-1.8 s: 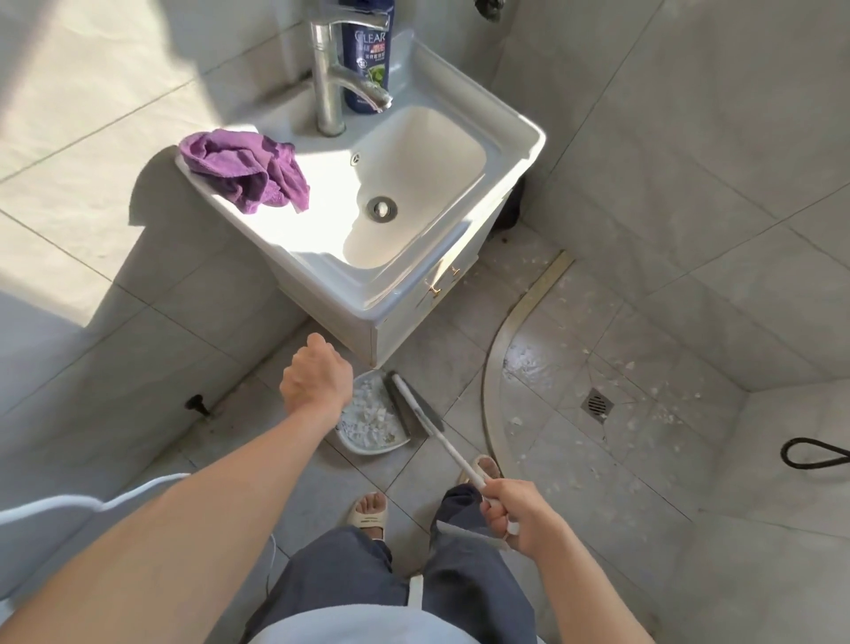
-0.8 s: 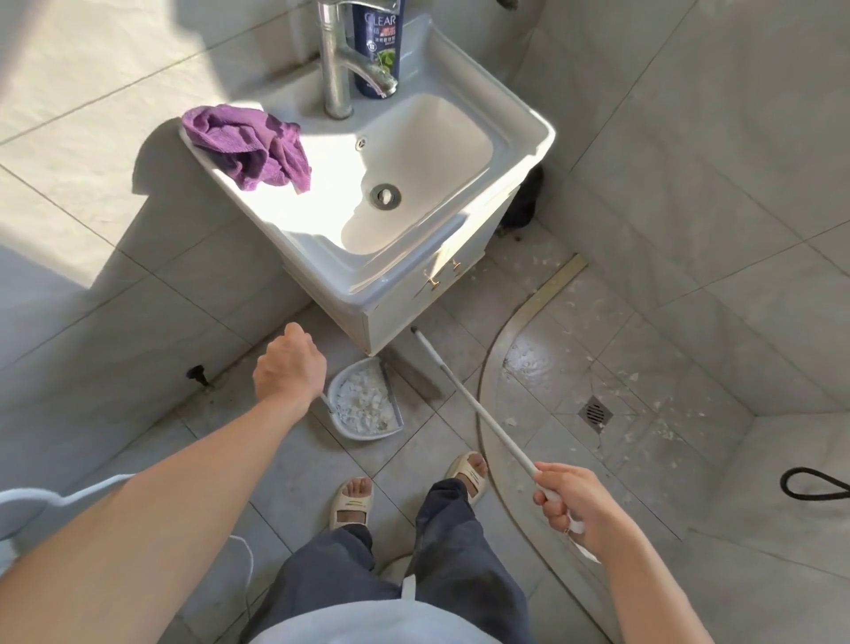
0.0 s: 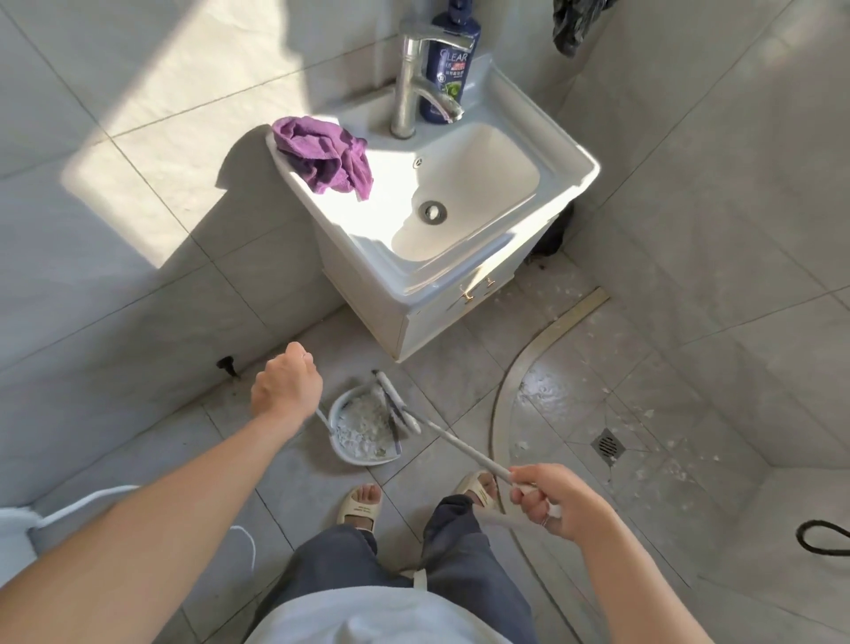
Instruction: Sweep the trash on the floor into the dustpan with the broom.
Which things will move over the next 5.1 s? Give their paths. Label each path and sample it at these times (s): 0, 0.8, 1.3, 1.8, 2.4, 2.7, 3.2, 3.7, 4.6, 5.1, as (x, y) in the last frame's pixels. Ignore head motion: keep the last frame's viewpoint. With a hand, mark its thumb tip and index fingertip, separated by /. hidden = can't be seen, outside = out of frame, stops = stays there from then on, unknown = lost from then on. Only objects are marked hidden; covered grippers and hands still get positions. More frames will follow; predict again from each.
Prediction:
gray long-handled dustpan: (363, 426) (324, 441) (321, 438) (361, 436) (614, 461) (746, 521) outside outside (784, 449) (731, 411)
white broom with dark bristles: (436, 429) (415, 465) (419, 450) (458, 458) (690, 575) outside outside (738, 614) (743, 576) (725, 571)
left hand: (300, 356)/(296, 367) (274, 350)/(272, 360) (285, 346)/(279, 355) (346, 346)/(340, 357) (621, 359)/(605, 369) (770, 404)/(746, 409) outside outside (843, 361)/(823, 355) (806, 351)/(794, 351)
right hand: (514, 483)/(503, 484) (454, 523)/(456, 516) (464, 520)/(458, 518) (528, 553)/(522, 534) outside outside outside (694, 641)/(688, 632) (716, 626)/(734, 625) (697, 610)/(709, 606)

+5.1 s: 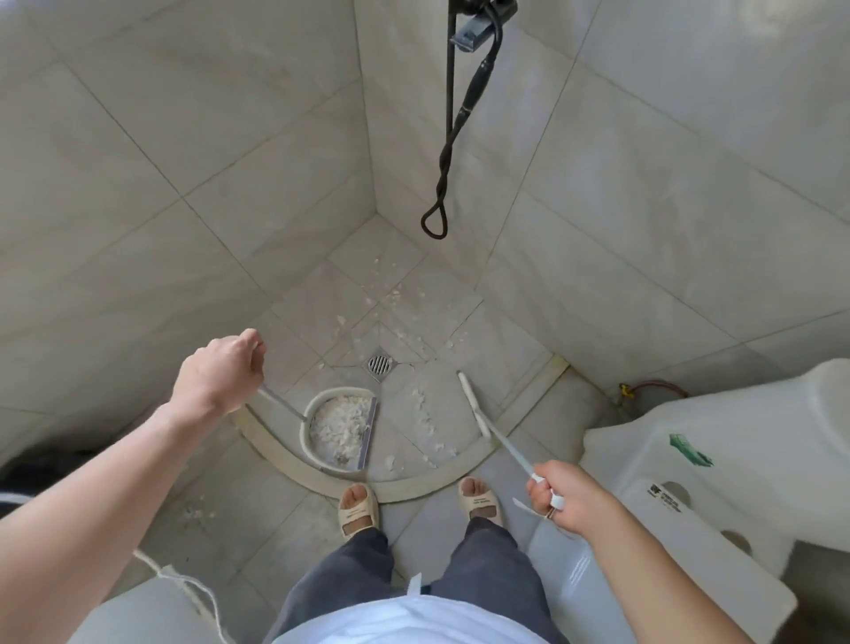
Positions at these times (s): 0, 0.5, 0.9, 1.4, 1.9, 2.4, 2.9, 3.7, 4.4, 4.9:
gray long-handled dustpan: (337, 430) (289, 413) (280, 409) (274, 408) (260, 412) (358, 335) (427, 326) (411, 384) (433, 330) (443, 331)
white broom with dark bristles: (498, 436) (412, 446) (360, 423) (371, 446) (431, 397) (523, 306) (523, 283) (477, 262) (411, 204) (443, 226)
left hand: (252, 349)/(254, 356) (231, 351)/(237, 350) (215, 344)/(218, 345) (220, 336)/(223, 340) (210, 319)/(215, 325) (260, 285)/(261, 304) (317, 326)/(324, 343) (322, 403)/(334, 411) (359, 390)/(371, 400) (374, 395)/(384, 404)
right hand: (538, 479)/(535, 475) (436, 493)/(433, 479) (443, 476)/(438, 477) (418, 493)/(412, 493) (483, 442)/(482, 452) (560, 332)/(562, 331) (561, 320)/(555, 318) (537, 280)/(530, 279) (459, 219)/(450, 225) (491, 203)/(489, 207)

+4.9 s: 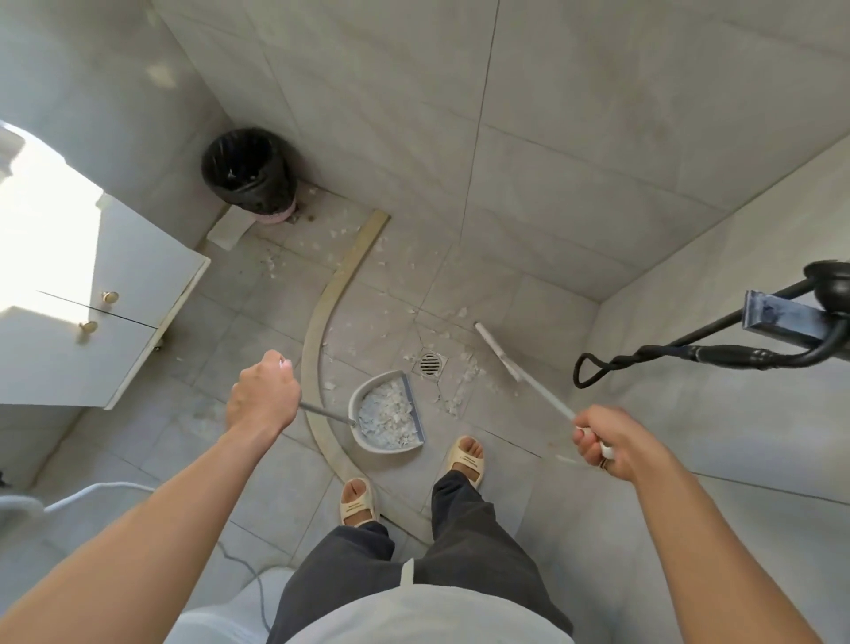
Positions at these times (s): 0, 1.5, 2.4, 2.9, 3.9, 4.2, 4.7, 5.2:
gray long-handled dustpan: (385, 414) (314, 447) (311, 467) (309, 468) (325, 464) (346, 456) (360, 445) (346, 449)
white broom with dark bristles: (526, 377) (425, 445) (451, 469) (387, 488) (456, 448) (526, 431) (465, 465) (438, 470)
left hand: (279, 362)/(280, 375) (263, 387)/(267, 398) (242, 414)/(248, 427) (250, 414)/(255, 424) (254, 412)/(259, 427) (270, 409)/(276, 425) (283, 403)/(286, 417) (288, 395)/(291, 409)
right hand: (583, 430)/(574, 428) (508, 506)/(501, 511) (508, 517)/(500, 525) (440, 543)/(437, 546) (529, 523)/(521, 525) (572, 494)/(565, 495) (570, 525)/(571, 530) (500, 527)/(489, 528)

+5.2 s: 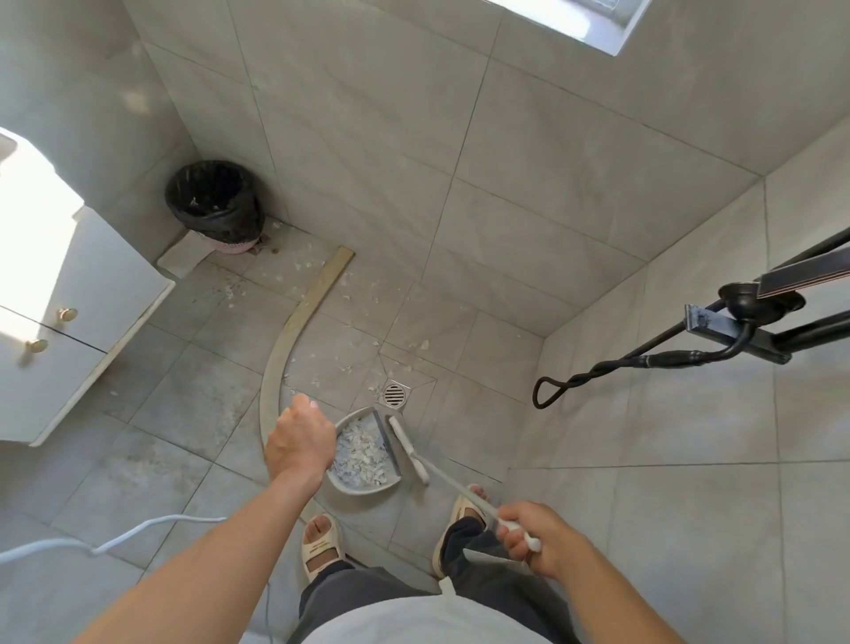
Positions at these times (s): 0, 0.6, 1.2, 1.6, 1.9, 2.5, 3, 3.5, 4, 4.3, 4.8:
gray long-handled dustpan: (361, 453) (355, 447) (353, 440) (345, 441) (375, 413) (384, 384) (372, 389) (365, 390) (367, 395) (366, 399) (359, 406)
white broom with dark bristles: (441, 474) (456, 449) (435, 448) (443, 384) (494, 312) (480, 316) (449, 298) (434, 336) (429, 361) (423, 350) (413, 352)
left hand: (306, 401)/(305, 416) (280, 399)/(281, 417) (296, 372)/(295, 384) (290, 366)/(292, 380) (287, 361)/(291, 379) (289, 413)/(303, 429) (267, 420)/(280, 437) (271, 399)/(280, 414) (271, 402)/(283, 417) (273, 415)/(284, 429) (262, 425)/(273, 436)
right hand: (502, 520)/(492, 523) (487, 499)/(475, 501) (478, 498)/(474, 487) (488, 441)/(485, 448) (529, 346)/(528, 347) (504, 364)/(500, 361) (494, 323)/(491, 325) (504, 330)/(501, 336) (491, 357)/(488, 364) (489, 365)/(484, 369) (494, 355)/(486, 358)

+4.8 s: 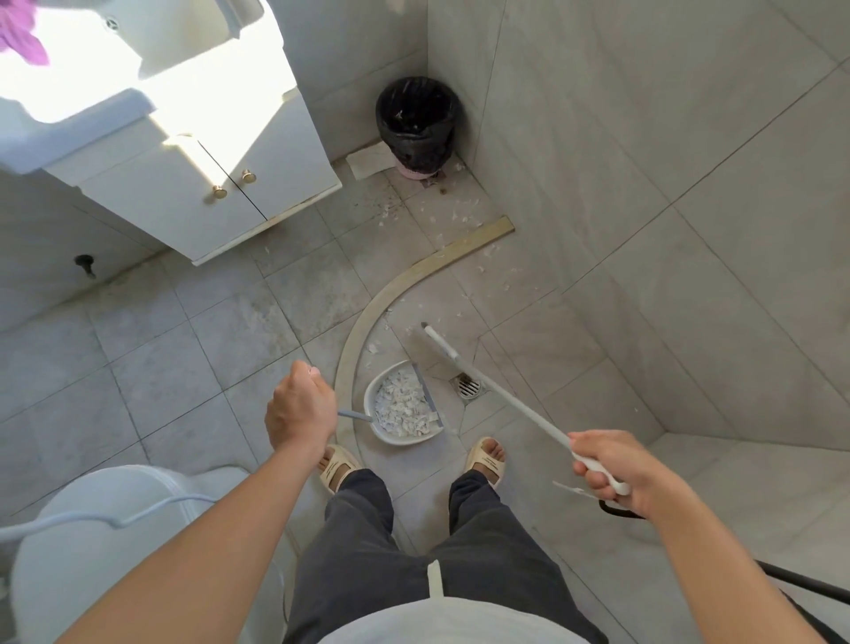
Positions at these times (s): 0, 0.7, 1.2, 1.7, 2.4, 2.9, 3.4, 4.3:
gray long-handled dustpan: (401, 405) (374, 410) (352, 401) (355, 401) (454, 402) (469, 398) (458, 393) (429, 402)
white broom with dark bristles: (489, 382) (485, 439) (419, 443) (491, 433) (679, 403) (684, 399) (690, 411) (543, 364)
left hand: (308, 370)/(312, 385) (308, 348)/(312, 363) (315, 331)/(312, 347) (295, 333)/(292, 353) (386, 325)/(379, 343) (376, 330)/(367, 346) (359, 338)/(352, 355) (313, 352)/(316, 368)
right hand: (574, 446)/(563, 442) (534, 535)/(523, 536) (473, 550)/(471, 549) (528, 505)/(526, 504) (679, 441)/(679, 428) (705, 431)/(703, 426) (725, 438)/(713, 440) (593, 431)/(587, 434)

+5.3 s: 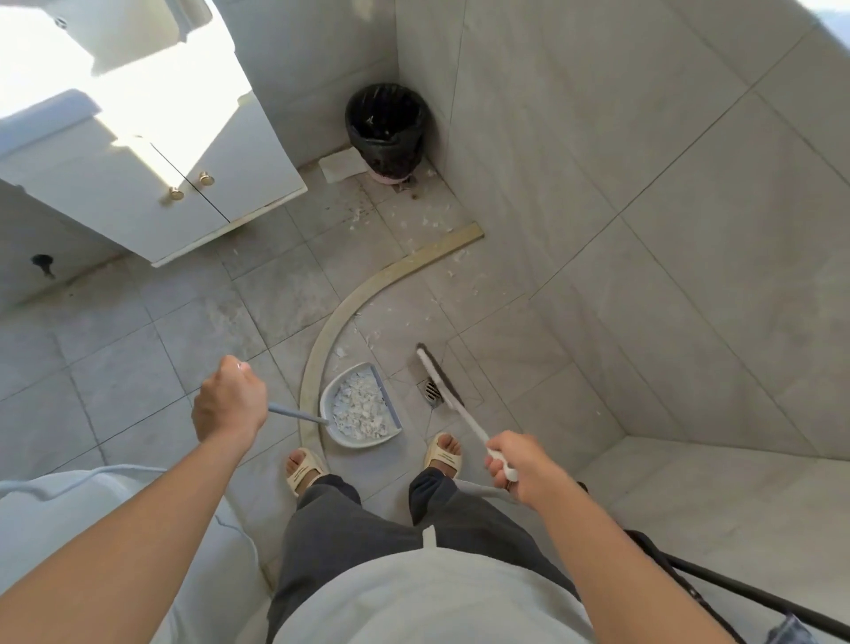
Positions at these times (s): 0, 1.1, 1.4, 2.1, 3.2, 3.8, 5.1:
gray long-handled dustpan: (359, 406) (454, 362) (502, 346) (499, 296) (463, 272) (418, 255) (328, 355)
white broom with dark bristles: (458, 406) (589, 385) (639, 411) (608, 393) (559, 311) (539, 243) (404, 271)
left hand: (236, 363)/(241, 381) (371, 297)/(370, 313) (421, 264)/(414, 277) (482, 223)/(473, 238) (462, 192)/(457, 204) (377, 180)/(381, 196) (188, 409)/(208, 416)
right hand: (492, 451)/(484, 455) (571, 437)/(563, 428) (603, 431)/(605, 424) (588, 423)/(591, 416) (593, 378)/(587, 382) (587, 273)/(583, 277) (469, 277)/(471, 284)

